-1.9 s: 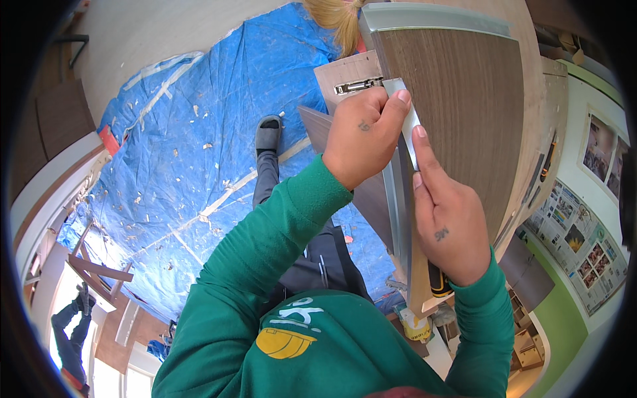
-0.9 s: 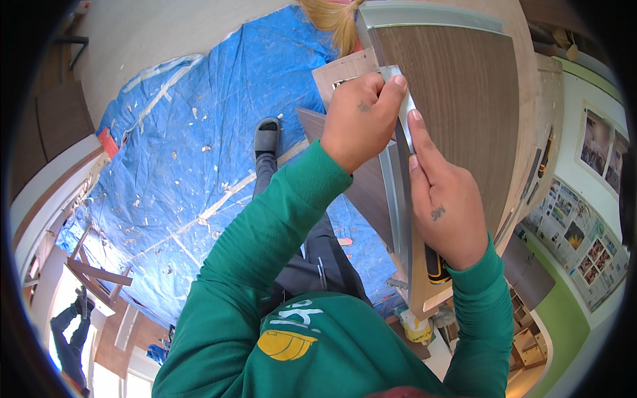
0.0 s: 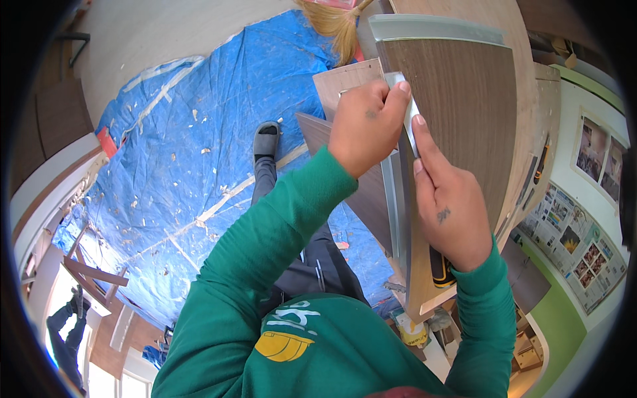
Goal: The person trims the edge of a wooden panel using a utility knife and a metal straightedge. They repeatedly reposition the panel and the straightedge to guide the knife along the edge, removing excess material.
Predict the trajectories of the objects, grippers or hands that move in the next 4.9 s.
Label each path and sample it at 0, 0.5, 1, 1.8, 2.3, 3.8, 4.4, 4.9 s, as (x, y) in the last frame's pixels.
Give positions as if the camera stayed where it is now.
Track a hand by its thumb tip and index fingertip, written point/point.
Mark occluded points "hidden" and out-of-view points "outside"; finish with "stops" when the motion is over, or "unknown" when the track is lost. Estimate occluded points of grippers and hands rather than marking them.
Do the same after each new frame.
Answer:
flat file with yellow and black handle: (416, 157) (416, 164) (415, 161) (417, 167) (417, 165) (415, 151) (413, 140) (413, 134)
left hand: (403, 84)/(393, 111) (404, 91)/(392, 120) (402, 89)/(392, 117) (405, 92)/(395, 121) (405, 90)/(396, 119) (404, 77)/(393, 107) (405, 69)/(394, 95) (403, 63)/(393, 93)
right hand: (419, 168)/(418, 116) (419, 171)/(420, 120) (419, 173)/(419, 121) (420, 174)/(420, 123) (419, 172)/(419, 121) (417, 159)/(416, 109) (417, 152)/(416, 102) (416, 146)/(415, 98)

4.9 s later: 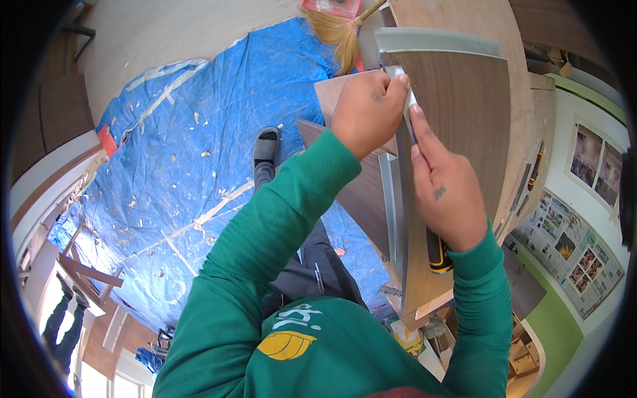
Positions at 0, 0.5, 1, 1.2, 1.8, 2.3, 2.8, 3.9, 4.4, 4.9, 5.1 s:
flat file with yellow and black handle: (413, 142) (412, 141) (411, 137) (412, 131) (412, 136) (417, 144) (416, 143) (409, 134) (430, 183) (446, 202) (445, 202)
left hand: (405, 76)/(394, 103) (404, 72)/(391, 99) (403, 69)/(391, 97) (402, 67)/(391, 94) (402, 65)/(389, 93) (407, 77)/(392, 99) (406, 72)/(391, 101) (391, 60)/(374, 85) (390, 53)/(379, 50) (378, 46)/(365, 52) (360, 53)/(345, 61)
right hand: (416, 153)/(415, 109) (415, 149)/(413, 107) (415, 144)/(412, 103) (417, 141)/(412, 99) (417, 140)/(412, 97) (420, 153)/(417, 107) (419, 149)/(416, 105) (415, 144)/(415, 100) (429, 195)/(439, 154) (444, 207)/(457, 178) (446, 206)/(459, 179)

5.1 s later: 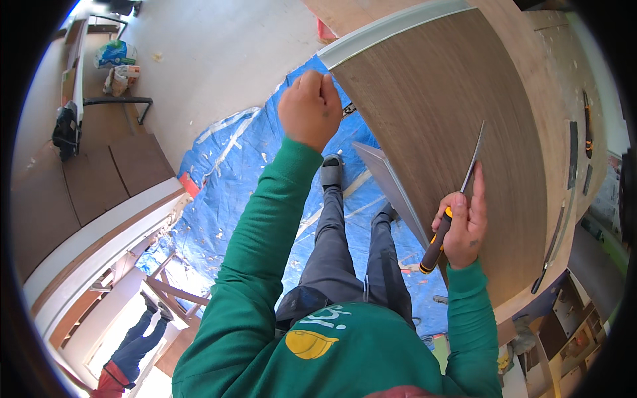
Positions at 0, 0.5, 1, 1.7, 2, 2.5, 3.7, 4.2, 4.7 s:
flat file with yellow and black handle: (462, 191) (460, 190) (459, 190) (460, 188) (460, 188) (463, 192) (552, 206) (540, 100) (562, 111)
left hand: (328, 76)/(321, 88) (324, 73)/(326, 75) (342, 72)/(334, 77) (396, 201)/(404, 153) (368, 157)/(368, 108) (381, 214)/(402, 180) (489, 138)/(491, 102) (482, 135)/(484, 99) (484, 136)/(488, 101)
right hand: (460, 195)/(475, 162) (457, 195)/(471, 160) (458, 193)/(471, 159) (459, 192)/(471, 159) (460, 193)/(472, 159) (465, 195)/(475, 160) (546, 211)/(546, 205) (537, 101)/(533, 97) (571, 209)/(566, 209)

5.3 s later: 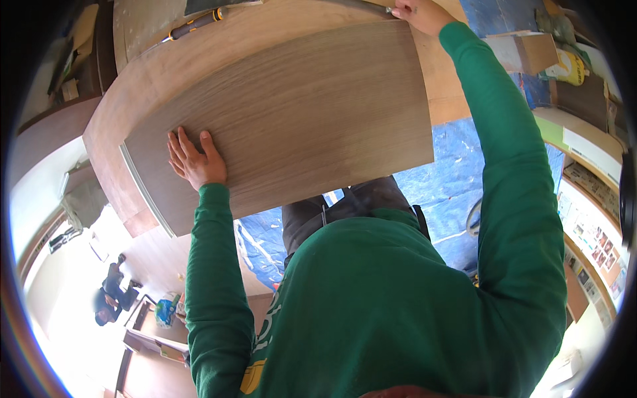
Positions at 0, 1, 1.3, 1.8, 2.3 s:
long metal file with black handle: (383, 10) (414, 248) (399, 228) (394, 194) (411, 171)
left hand: (205, 131)/(179, 126) (263, 153)/(256, 119) (362, 168)/(374, 128) (371, 158)/(383, 132) (365, 165)/(387, 137)
right hand: (391, 7)/(402, 8) (398, 256)/(399, 246) (386, 236)/(408, 220) (380, 213)/(396, 198) (400, 191)/(413, 176)

